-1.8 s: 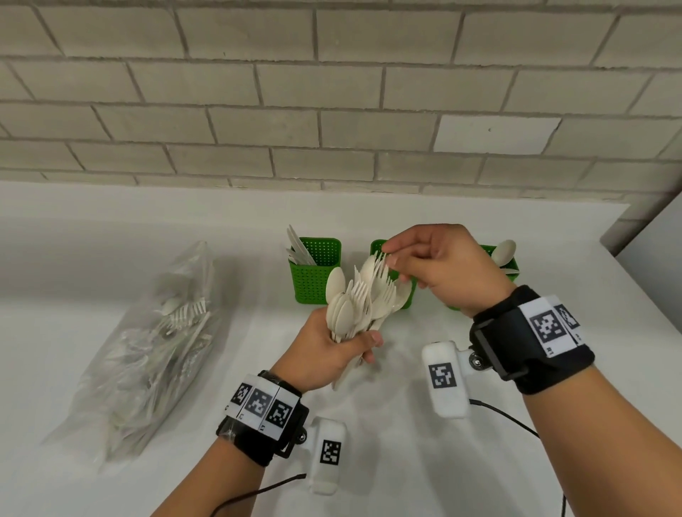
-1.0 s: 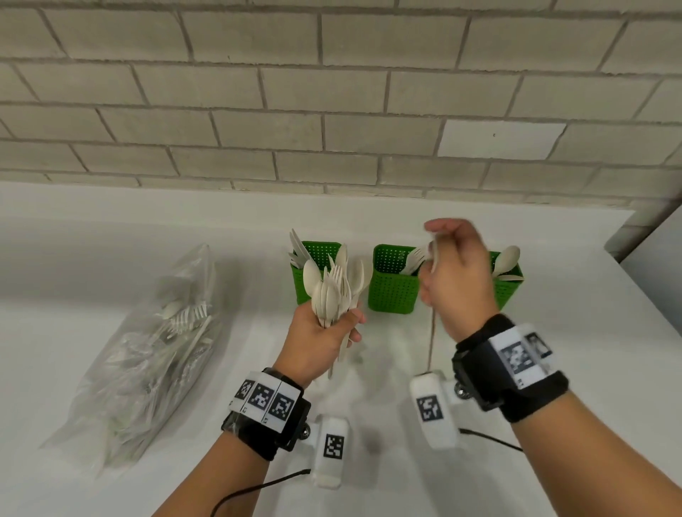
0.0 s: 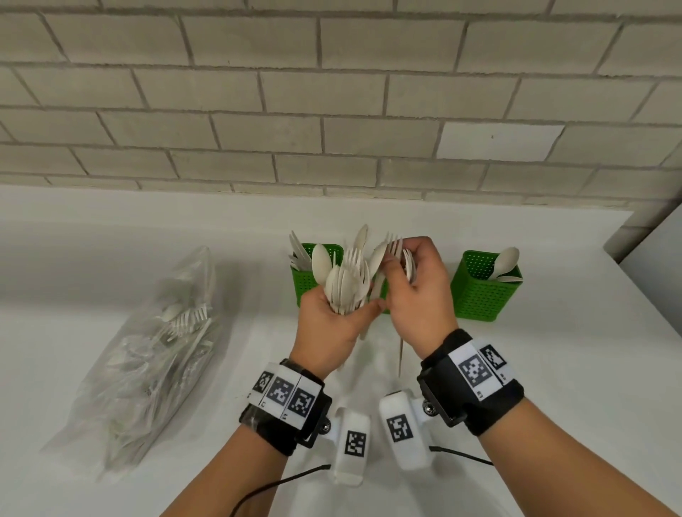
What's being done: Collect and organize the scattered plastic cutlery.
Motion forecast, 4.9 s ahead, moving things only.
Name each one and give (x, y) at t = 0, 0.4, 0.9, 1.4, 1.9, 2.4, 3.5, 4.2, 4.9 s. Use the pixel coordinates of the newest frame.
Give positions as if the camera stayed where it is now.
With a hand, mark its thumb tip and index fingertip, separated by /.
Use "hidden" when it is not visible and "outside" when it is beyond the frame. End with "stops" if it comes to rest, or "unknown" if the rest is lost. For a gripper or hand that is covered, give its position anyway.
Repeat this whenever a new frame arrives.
bunch of white plastic cutlery: (347, 284) (318, 278) (360, 290) (363, 295) (335, 280) (345, 280) (329, 276) (332, 290) (342, 291)
small bunch of white plastic forks: (403, 279) (415, 290) (406, 288) (407, 298) (428, 233) hidden hidden hidden hidden
small bunch of white plastic forks: hidden hidden hidden hidden hidden hidden (397, 282) (377, 275) (376, 293)
left hand: (380, 301)/(372, 296) (346, 287)/(355, 295) (381, 309)/(391, 317) (393, 316)/(397, 321) (366, 287)/(366, 290) (376, 296)/(375, 298) (358, 278)/(362, 300) (364, 299)/(360, 320) (374, 301)/(372, 324)
right hand: (390, 254)/(391, 252) (409, 254)/(404, 232) (406, 260)/(413, 241) (400, 261)/(397, 279) (461, 196)/(455, 223) (360, 276)/(364, 280) (423, 236)/(424, 229) (388, 274)/(383, 233) (387, 262)/(379, 246)

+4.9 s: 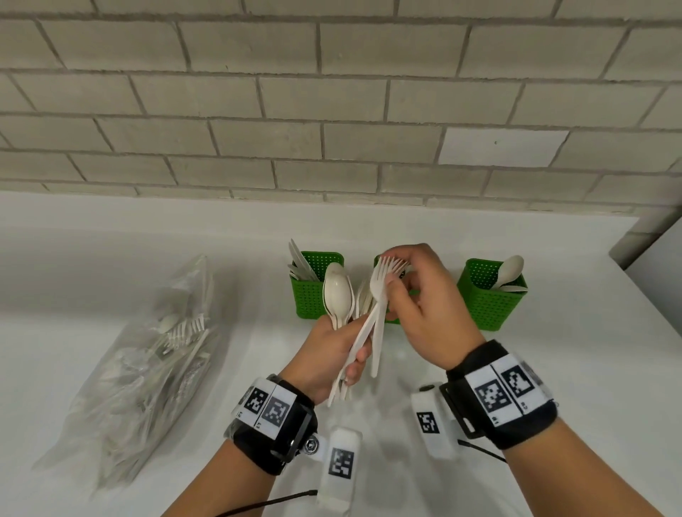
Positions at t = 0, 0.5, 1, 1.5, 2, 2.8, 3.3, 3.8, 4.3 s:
bunch of white plastic cutlery: (342, 303) (315, 291) (332, 292) (348, 298) (350, 302) (331, 299) (336, 304) stops
small bunch of white plastic forks: (377, 307) (445, 230) (418, 268) hidden hidden hidden hidden hidden hidden
small bunch of white plastic forks: hidden hidden hidden hidden hidden (391, 251) (368, 273) (423, 277) (410, 260)
left hand: (375, 313)/(373, 337) (341, 303)/(340, 317) (359, 306)/(357, 316) (371, 310)/(363, 317) (373, 317)/(362, 313) (365, 311)/(379, 304) (370, 326)/(376, 330) (361, 320)/(369, 316) (369, 327)/(370, 331)
right hand: (388, 274)/(380, 257) (484, 209)/(475, 202) (433, 250)/(422, 252) (369, 275)/(359, 271) (360, 277)/(362, 293) (362, 255)/(365, 258) (351, 277)/(363, 287) (390, 235)/(395, 254) (391, 249)/(388, 264)

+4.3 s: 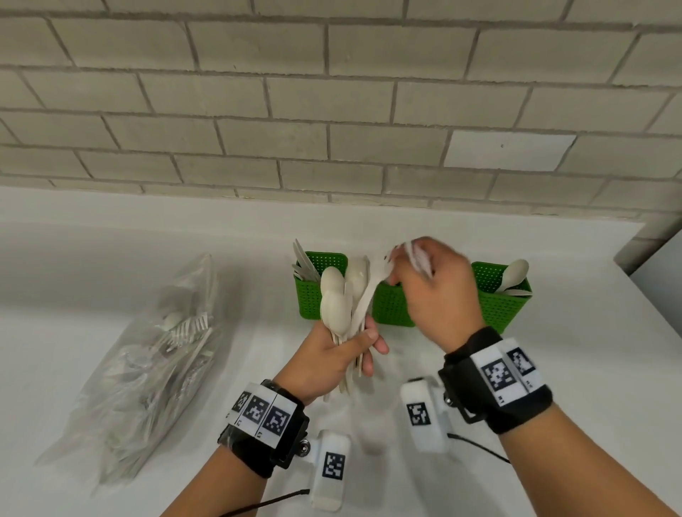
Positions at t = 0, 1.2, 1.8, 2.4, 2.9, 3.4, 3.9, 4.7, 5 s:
bunch of white plastic cutlery: (342, 305) (323, 299) (333, 297) (330, 313) (291, 313) (350, 303) (441, 312) (481, 326) (476, 327)
small bunch of white plastic forks: (416, 262) (423, 248) hidden hidden hidden hidden hidden hidden hidden
white plastic knife: hidden hidden hidden (386, 225) (325, 267) hidden hidden hidden hidden
small bunch of white plastic spoons: hidden hidden hidden hidden hidden (410, 304) (482, 331) (528, 334) (524, 331)
left hand: (373, 328)/(374, 333) (352, 315)/(362, 311) (364, 314)/(375, 311) (357, 332)/(368, 332) (321, 326)/(333, 323) (376, 310)/(388, 315) (475, 331)/(485, 336) (489, 312)/(512, 338) (499, 343)/(511, 343)
right hand: (397, 251)/(393, 265) (422, 232)/(428, 221) (370, 252)/(361, 252) (424, 203)/(420, 200) (343, 256)/(337, 257) (418, 280)/(416, 269) (496, 296)/(485, 298) (526, 302)/(500, 282) (523, 293)/(503, 274)

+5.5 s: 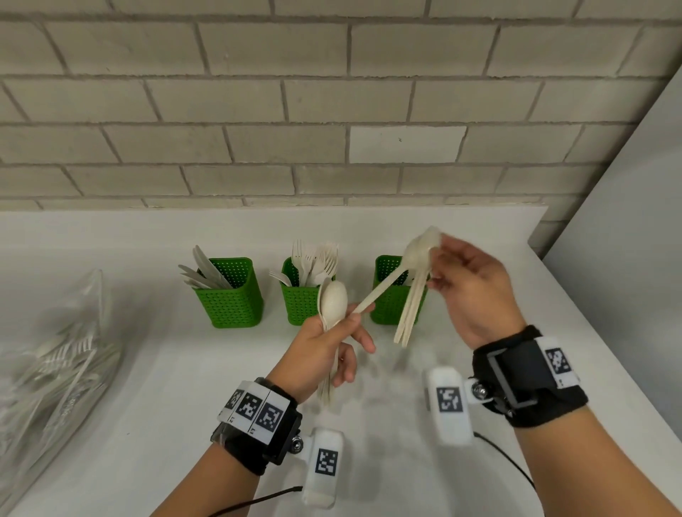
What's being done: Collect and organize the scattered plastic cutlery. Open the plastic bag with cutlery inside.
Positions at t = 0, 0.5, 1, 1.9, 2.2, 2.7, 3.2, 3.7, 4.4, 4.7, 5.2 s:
bunch of white plastic cutlery: (331, 313) (324, 303) (334, 298) (328, 305) (330, 300) (315, 288) (342, 289) (424, 248) hidden hidden hidden
clear plastic bag of cutlery: (51, 384) (51, 384) (51, 384) (51, 384) (51, 384) (51, 384) (51, 384) (51, 384) (51, 384) (51, 384) (63, 404)
small bunch of white plastic spoons: (413, 279) (435, 233) hidden hidden hidden hidden hidden hidden hidden hidden hidden
white plastic spoon: hidden hidden hidden (360, 311) (356, 301) (402, 264) (402, 269) hidden hidden hidden hidden
left hand: (359, 313)/(373, 303) (347, 301)/(364, 301) (359, 294)/(373, 304) (355, 301)/(370, 313) (346, 293)/(367, 324) (319, 287)/(346, 302) (352, 305)/(361, 292) (356, 309)/(339, 272) (42, 331)/(23, 318) (5, 361)/outside (25, 395)/(42, 371)
right hand: (432, 254)/(430, 238) (454, 212)/(462, 201) (396, 248)/(394, 242) (363, 290)/(369, 269) (357, 290)/(364, 271) (422, 226)/(435, 233) (389, 234)/(388, 238) (439, 221)/(435, 205) (211, 335)/(205, 323) (35, 369)/(116, 337) (35, 430)/(121, 348)

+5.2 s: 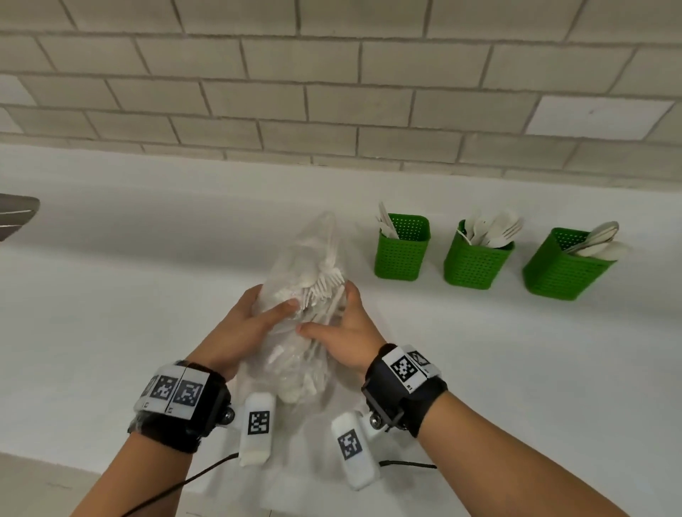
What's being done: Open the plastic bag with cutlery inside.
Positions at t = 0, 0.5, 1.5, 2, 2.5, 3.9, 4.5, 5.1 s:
clear plastic bag of cutlery: (298, 314) (517, 361) (550, 364) (580, 364) (621, 372) (637, 375) (619, 374) (632, 341)
left hand: (298, 298)/(286, 286) (511, 345)/(471, 321) (538, 298)/(500, 281) (635, 154)/(594, 193) (575, 102)/(586, 157) (566, 144)/(553, 154) (526, 200)/(526, 215) (540, 246)/(600, 221)
right hand: (296, 328)/(334, 278) (530, 381)/(543, 338) (568, 304)/(584, 333) (618, 197)/(626, 238) outside outside outside outside

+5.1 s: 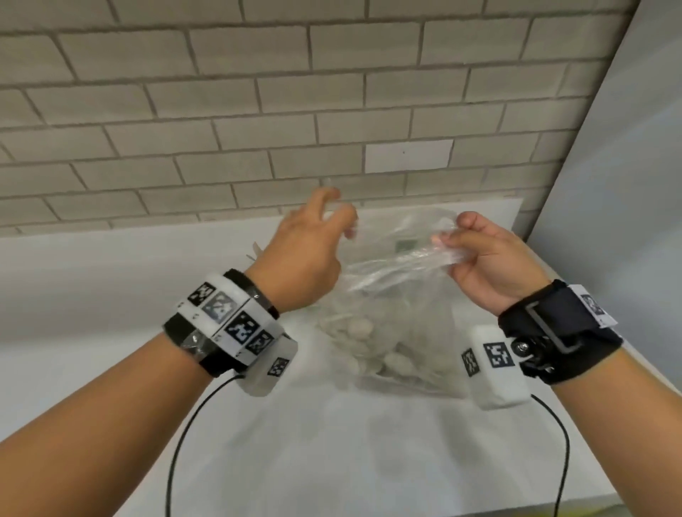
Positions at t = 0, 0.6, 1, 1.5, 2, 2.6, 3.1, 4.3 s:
clear plastic bag of cutlery: (390, 309) (394, 330) (398, 338) (380, 354) (384, 353) (391, 353) (376, 368) (379, 372)
left hand: (322, 255)/(349, 230) (332, 269)/(368, 251) (347, 312)/(349, 276) (324, 294)/(326, 303) (366, 354)/(361, 347) (322, 338)/(331, 337) (332, 337)/(316, 357) (343, 330)/(348, 326)
right hand: (439, 240)/(463, 225) (447, 340)/(445, 288) (451, 310)/(462, 325) (462, 309)/(465, 319) (429, 317)/(401, 288) (465, 327)/(446, 319) (410, 323)/(414, 331) (429, 359)/(412, 318)

